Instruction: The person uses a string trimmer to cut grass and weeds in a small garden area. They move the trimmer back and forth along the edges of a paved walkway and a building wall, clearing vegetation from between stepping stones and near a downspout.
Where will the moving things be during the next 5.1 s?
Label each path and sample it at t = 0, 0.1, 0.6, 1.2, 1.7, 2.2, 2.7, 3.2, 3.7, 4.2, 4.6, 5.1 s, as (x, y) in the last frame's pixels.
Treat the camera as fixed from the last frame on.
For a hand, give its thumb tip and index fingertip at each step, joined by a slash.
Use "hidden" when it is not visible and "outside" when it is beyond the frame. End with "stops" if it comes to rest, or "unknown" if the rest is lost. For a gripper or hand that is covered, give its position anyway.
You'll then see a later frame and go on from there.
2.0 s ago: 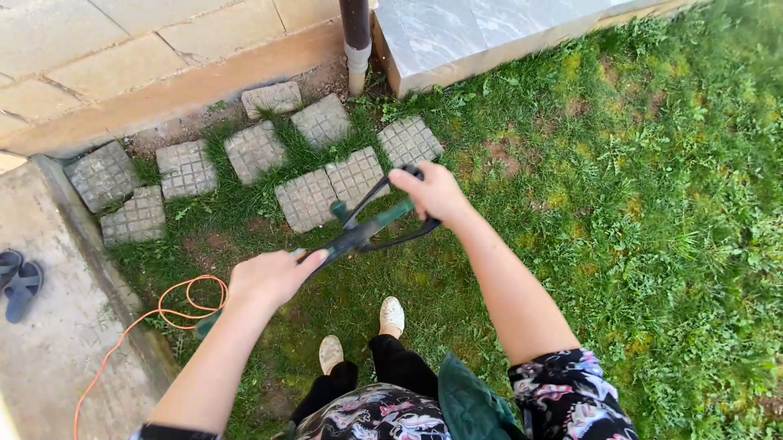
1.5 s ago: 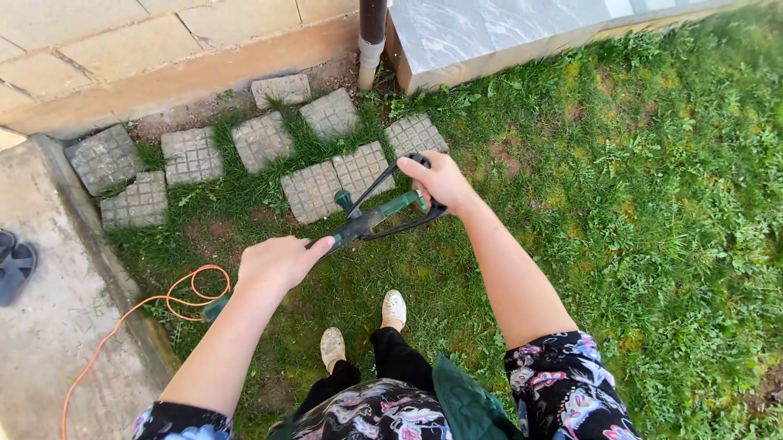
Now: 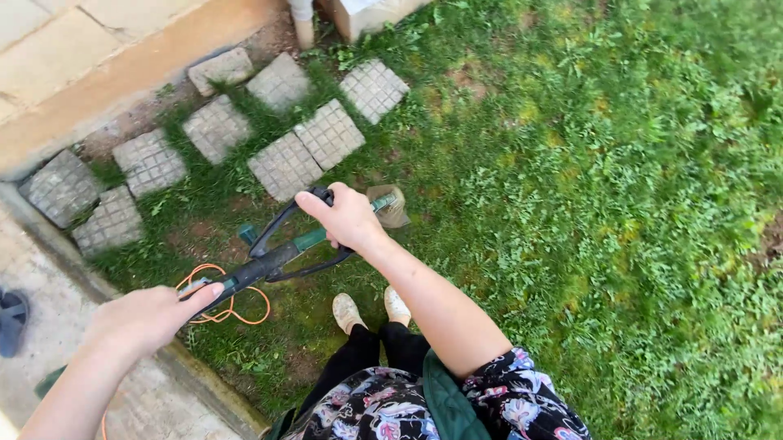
green and black corded string trimmer: (279, 257) (310, 250) (383, 249) (239, 322) (134, 419) (117, 422) (45, 341) (14, 347) outside outside outside outside
left hand: (221, 283)/(171, 337) (253, 270)/(203, 321) (348, 260)/(309, 270) (218, 386)/(212, 437) outside outside (60, 411)/outside (32, 429)/outside outside outside outside outside
right hand: (299, 197)/(320, 206) (339, 191)/(356, 204) (423, 193)/(438, 216) (220, 272)/(257, 267) (34, 414)/(84, 387) outside/(52, 398) outside/(2, 305) outside outside outside outside outside

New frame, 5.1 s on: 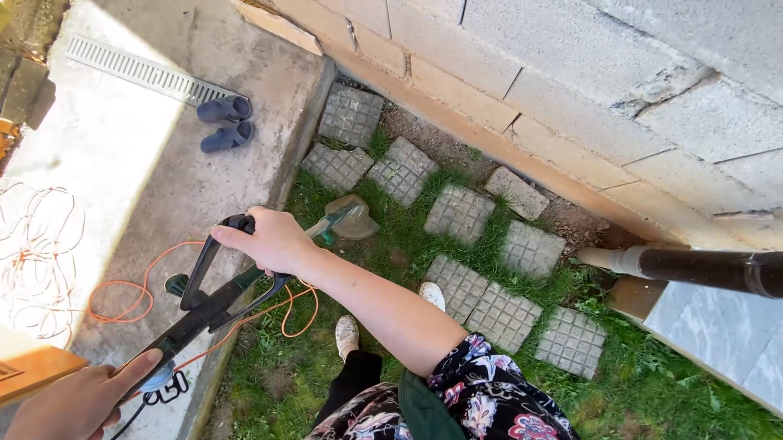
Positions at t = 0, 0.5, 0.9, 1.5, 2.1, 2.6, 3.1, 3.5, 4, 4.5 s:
green and black corded string trimmer: (228, 295) (255, 293) (265, 289) (323, 238) (380, 177) (436, 159) (478, 195) (497, 250) (513, 288) (550, 309)
left hand: (120, 408)/(155, 357) (123, 415)/(177, 353) (151, 354)/(165, 349) (230, 244)/(177, 282) (271, 178)/(213, 212) (330, 154)/(270, 178) (376, 183)/(314, 203) (401, 214)/(341, 229) (409, 230)/(345, 243) (433, 250)/(374, 262)
right hand: (213, 231)/(249, 243) (257, 221)/(284, 236) (281, 227)/(306, 246) (375, 189)/(387, 214) (465, 116)/(458, 150) (543, 93)/(518, 129) (586, 147)/(565, 178) (625, 238)/(596, 258) (673, 310)/(617, 313) (735, 340)/(680, 346)

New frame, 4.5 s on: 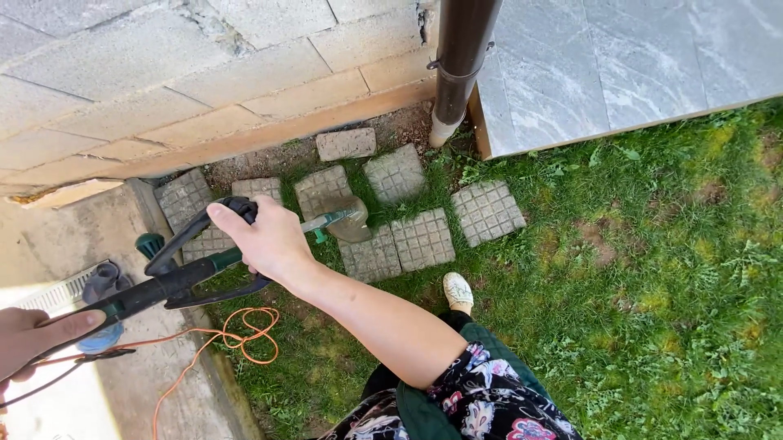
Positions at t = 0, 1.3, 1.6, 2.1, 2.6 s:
green and black corded string trimmer: (196, 271) (227, 239) (256, 247) (333, 228) (382, 213)
left hand: (104, 302)/(50, 354) (122, 272)/(63, 316) (144, 267)/(90, 310) (224, 237)/(168, 281) (266, 230)/(212, 277)
right hand: (213, 205)/(241, 228) (290, 168)/(304, 182) (325, 184)/(336, 197) (409, 170)/(413, 203) (471, 148)/(463, 178)

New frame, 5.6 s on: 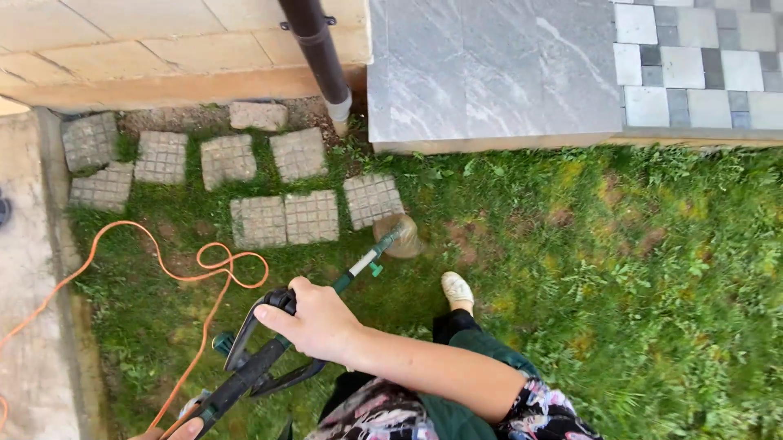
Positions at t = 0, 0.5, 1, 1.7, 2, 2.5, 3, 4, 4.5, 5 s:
green and black corded string trimmer: (264, 358) (398, 311) (397, 283) (454, 218) (422, 221) (401, 202) (411, 184) (286, 180) (396, 174) (524, 158)
right hand: (258, 309)/(293, 314) (375, 269)/(392, 275) (410, 204)/(421, 219) (462, 146)/(478, 163) (435, 146)/(435, 166) (412, 128)/(418, 149) (427, 109)/(445, 129) (306, 81)/(321, 111) (439, 76)/(457, 104) (564, 92)/(553, 113)

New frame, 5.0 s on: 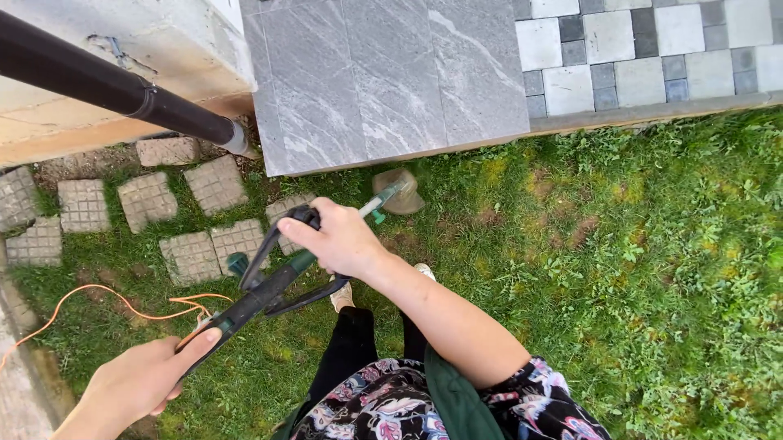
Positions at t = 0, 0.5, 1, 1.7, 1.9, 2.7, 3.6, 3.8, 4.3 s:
green and black corded string trimmer: (276, 282) (300, 303) (332, 289) (410, 259) (381, 277) (386, 262) (253, 296) (178, 339) outside
left hand: (215, 327)/(179, 384) (236, 355)/(201, 417) (264, 336)/(224, 391) (353, 295)/(312, 343) (315, 325)/(281, 373) (348, 274)/(283, 315) (201, 302)/(162, 315) (116, 358)/(67, 383) outside
right hand: (285, 225)/(300, 232) (313, 246)/(335, 255) (359, 233)/(370, 245) (448, 207)/(454, 217) (406, 225)/(415, 234) (450, 205)/(449, 217) (331, 238)/(337, 255) (247, 280)/(259, 292) (129, 427)/(160, 410)

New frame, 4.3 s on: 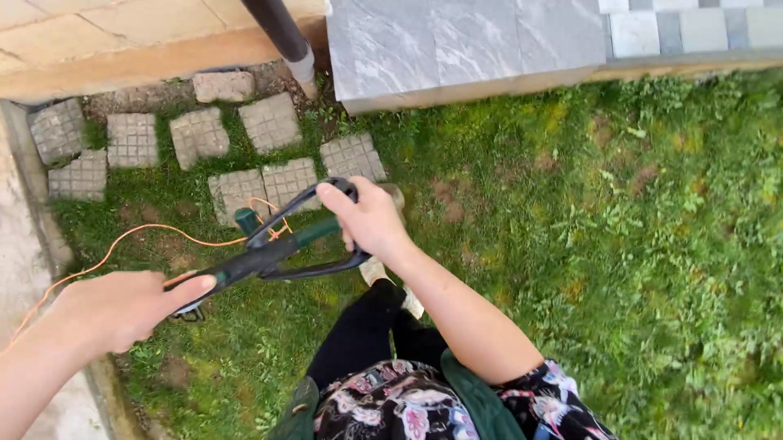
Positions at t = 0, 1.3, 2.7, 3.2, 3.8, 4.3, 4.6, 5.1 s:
green and black corded string trimmer: (279, 249) (103, 305) (325, 344) (369, 392) outside (367, 426) (303, 310) (276, 347)
left hand: (211, 274)/(148, 324) (22, 343)/outside (167, 280)/(237, 278) (255, 332)/(271, 302) outside/(400, 436) (347, 384)/(299, 323) (236, 186)/(274, 214) (214, 207)/(257, 239)
right hand: (323, 186)/(330, 200) (82, 261)/(120, 275) (406, 397)/(398, 401) outside outside outside (350, 392)/(340, 386) outside/(296, 437)

